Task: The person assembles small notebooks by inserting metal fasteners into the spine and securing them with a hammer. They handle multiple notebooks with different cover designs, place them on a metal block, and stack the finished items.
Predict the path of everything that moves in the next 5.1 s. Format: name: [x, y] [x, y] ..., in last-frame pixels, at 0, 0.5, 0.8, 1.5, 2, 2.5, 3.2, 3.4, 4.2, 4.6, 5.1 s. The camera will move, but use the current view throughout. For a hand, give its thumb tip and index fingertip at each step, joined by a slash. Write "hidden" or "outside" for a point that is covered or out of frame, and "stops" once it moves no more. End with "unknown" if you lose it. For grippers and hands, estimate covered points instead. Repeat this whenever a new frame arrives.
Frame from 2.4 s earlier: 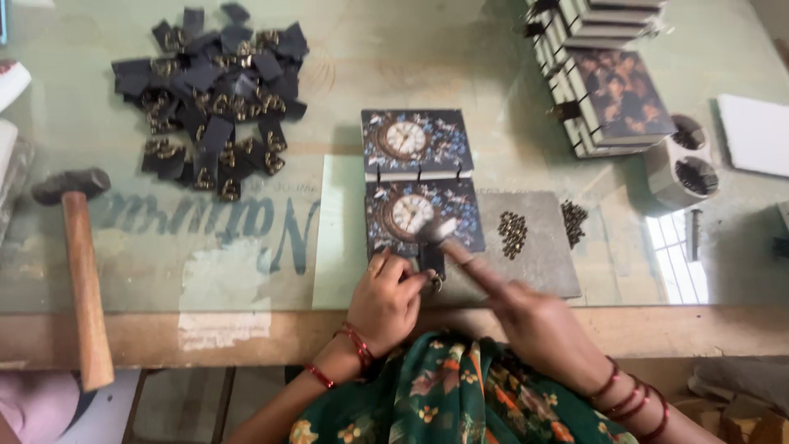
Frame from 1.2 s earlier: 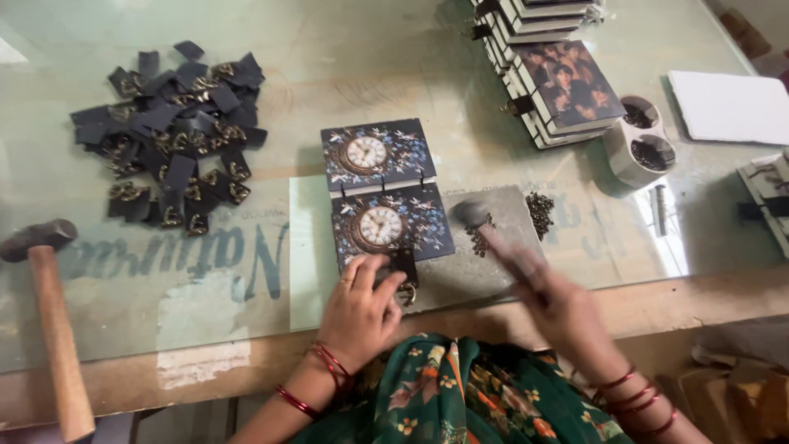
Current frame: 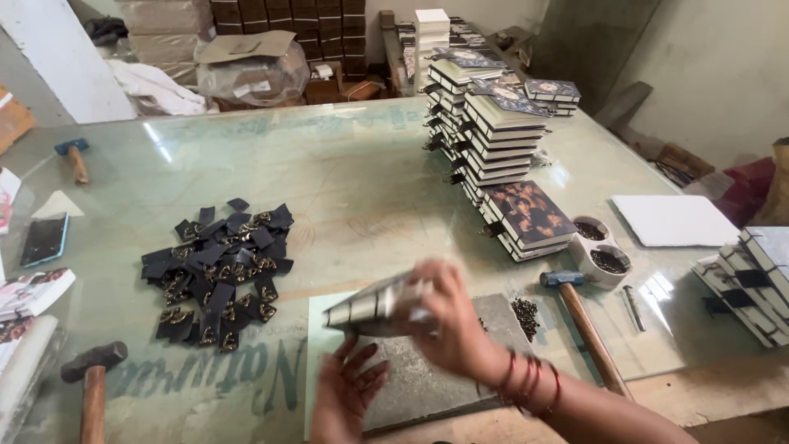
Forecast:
dark notebook with clock cover: [376, 308] [393, 323] [389, 339] [514, 83] [510, 97] stops
pink and white patterned notebook: hidden hidden hidden hidden hidden hidden outside outside outside outside [245, 262]
left hand: [328, 352]/[355, 337] [366, 343]/[362, 312] [314, 355]/[302, 337] [359, 400]/[347, 376] [365, 414]/[355, 395] [358, 379]/[355, 365] [356, 366]/[355, 350] [358, 368]/[356, 353] outside outside outside
right hand: [409, 324]/[408, 311] [436, 329]/[429, 282] [424, 366]/[399, 332] [560, 70]/[555, 69] [580, 71]/[572, 87] [482, 191]/[485, 191] outside outside outside outside outside

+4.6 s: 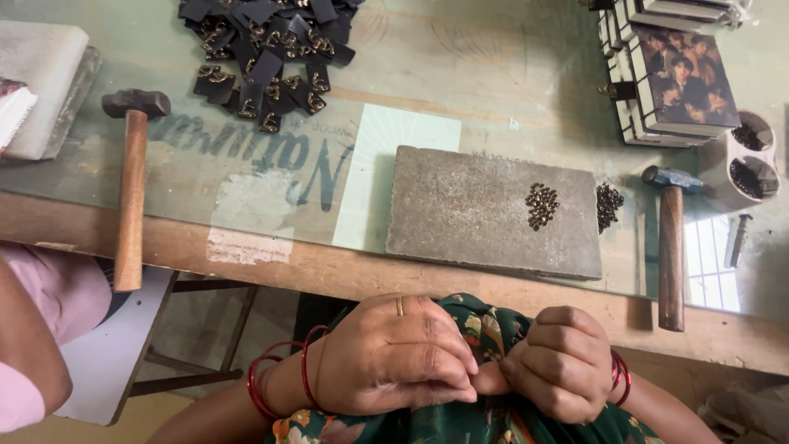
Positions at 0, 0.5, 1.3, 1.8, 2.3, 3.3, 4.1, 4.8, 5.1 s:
pink and white patterned notebook: [12, 111] [285, 71] [477, 43] [489, 44] [529, 4] [462, 138] [478, 110] [479, 115] [464, 104]
black strap with brass clasp: hidden hidden hidden hidden [488, 37] [377, 176] stops
left hand: [471, 405]/[463, 386] [467, 382]/[486, 370] [444, 89]/[433, 56] [504, 5]/outside [488, 51]/[449, 34] [427, 206]/[446, 186] [460, 134]/[469, 122] [464, 116]/[469, 101] [471, 110]/[479, 98]
right hand: [480, 368]/[511, 362] [486, 344]/[509, 333] [515, 228]/[533, 237] [559, 88]/[555, 93] [572, 16]/[576, 3] [578, 226]/[577, 213] [620, 231]/[623, 224] [544, 146]/[549, 141] [489, 117]/[495, 107]

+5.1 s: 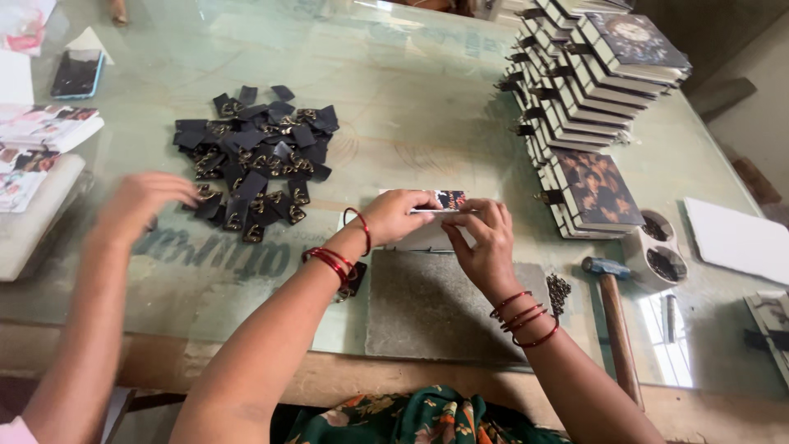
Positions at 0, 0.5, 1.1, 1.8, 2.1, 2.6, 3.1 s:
pink and white patterned notebook: [425, 220] [426, 220] [441, 223] [440, 222] [433, 219] [432, 218] [425, 241]
left hand: [431, 218]/[437, 208] [434, 220]/[438, 209] [442, 232]/[443, 225] [438, 228]/[444, 217] [436, 224]/[446, 215] [440, 225]/[443, 217] [422, 298]/[426, 291]
right hand: [447, 225]/[450, 218] [446, 223]/[453, 216] [581, 286]/[579, 279] [536, 280]/[541, 274] [459, 231]/[465, 223] [456, 232]/[460, 226] [448, 303]/[445, 288]

